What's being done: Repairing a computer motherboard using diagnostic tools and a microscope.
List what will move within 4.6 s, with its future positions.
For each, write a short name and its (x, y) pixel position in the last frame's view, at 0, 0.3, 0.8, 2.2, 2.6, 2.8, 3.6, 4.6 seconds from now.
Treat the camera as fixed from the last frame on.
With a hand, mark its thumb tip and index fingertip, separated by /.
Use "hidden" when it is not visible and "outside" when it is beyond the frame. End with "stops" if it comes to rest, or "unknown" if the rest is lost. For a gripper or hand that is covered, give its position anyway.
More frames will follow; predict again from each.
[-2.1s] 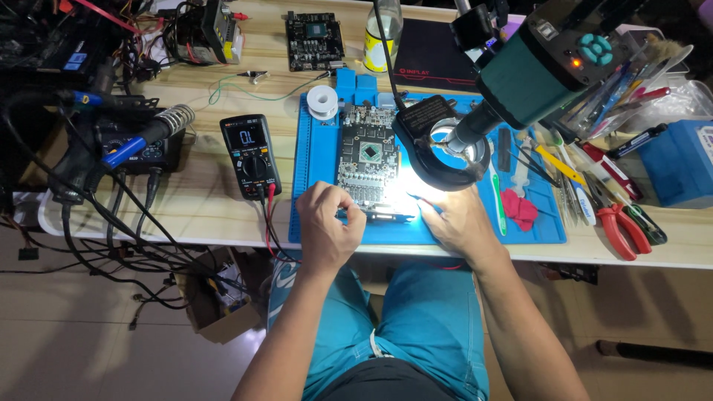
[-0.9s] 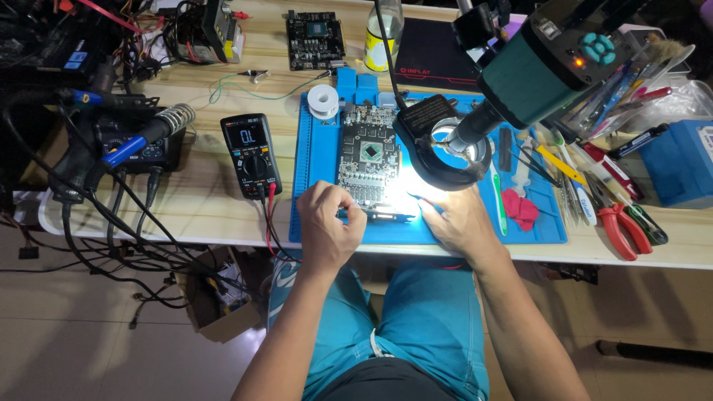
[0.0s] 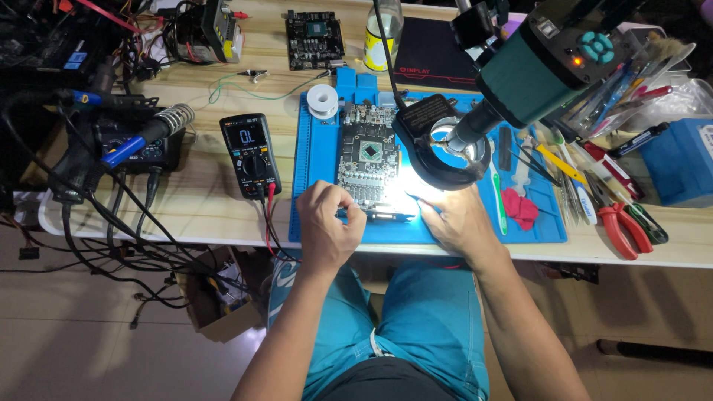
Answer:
left hand: (351, 207)/(348, 212) (351, 207)/(348, 212) (351, 207)/(347, 210) (353, 204)/(352, 209) (353, 204)/(350, 209) (353, 203)/(349, 209) (354, 204)/(348, 209) (376, 224)/(358, 216)
right hand: (417, 199)/(411, 191) (417, 199)/(411, 191) (417, 197)/(411, 184) (430, 184)/(432, 172) (436, 181)/(431, 166) (433, 175)/(435, 164) (430, 149)/(430, 129) (445, 119)/(445, 124)

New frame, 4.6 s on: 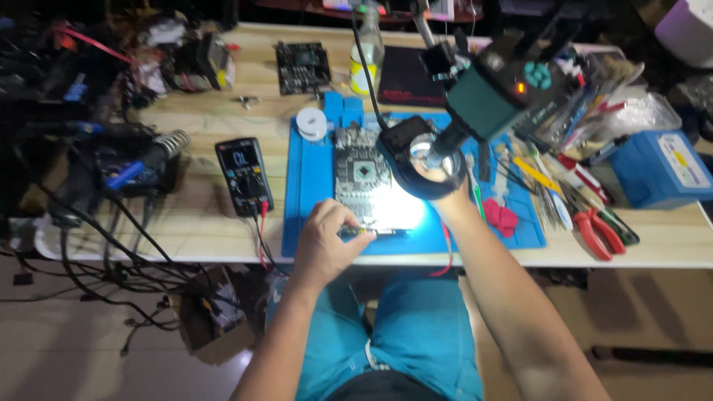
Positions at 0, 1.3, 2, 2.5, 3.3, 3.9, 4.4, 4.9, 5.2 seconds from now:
graphics card circuit board: (364, 180) (368, 176) (381, 183) (390, 183) (390, 175) stops
left hand: (370, 236)/(352, 229) (372, 224)/(352, 220) (383, 236)/(369, 230) (386, 235)/(380, 228) (386, 230)/(373, 226) (390, 225)/(375, 219) (388, 224)/(377, 218) (387, 224)/(375, 220) (386, 223)/(382, 219)
right hand: (432, 136)/(432, 140) (425, 134)/(424, 138) (450, 173)/(453, 165) (442, 186)/(443, 180) (441, 191)/(443, 191) (444, 193)/(444, 191) (444, 192)/(445, 193) (442, 191)/(445, 191) (445, 188)/(444, 178)

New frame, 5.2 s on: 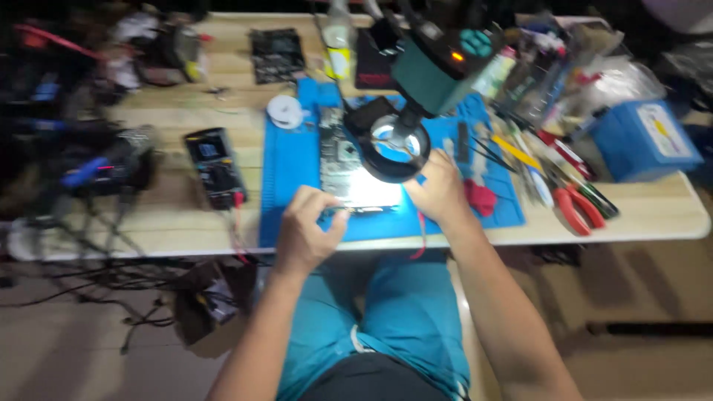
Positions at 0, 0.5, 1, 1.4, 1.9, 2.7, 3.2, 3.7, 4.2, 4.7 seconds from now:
left hand: (344, 213)/(339, 209) (331, 204)/(332, 207) (330, 203)/(329, 211) (322, 204)/(323, 208) (302, 207)/(270, 181) (317, 220)/(315, 205) (312, 227)/(310, 219) (312, 221)/(311, 208) (304, 207)/(300, 188) (323, 127)/(305, 91)
right hand: (406, 172)/(405, 162) (437, 149)/(431, 147) (417, 170)/(426, 183) (430, 202)/(424, 202) (435, 226)/(431, 227) (426, 218)/(424, 213) (451, 206)/(468, 185) (498, 199)/(506, 187) (591, 192)/(589, 186) (569, 207)/(568, 204)

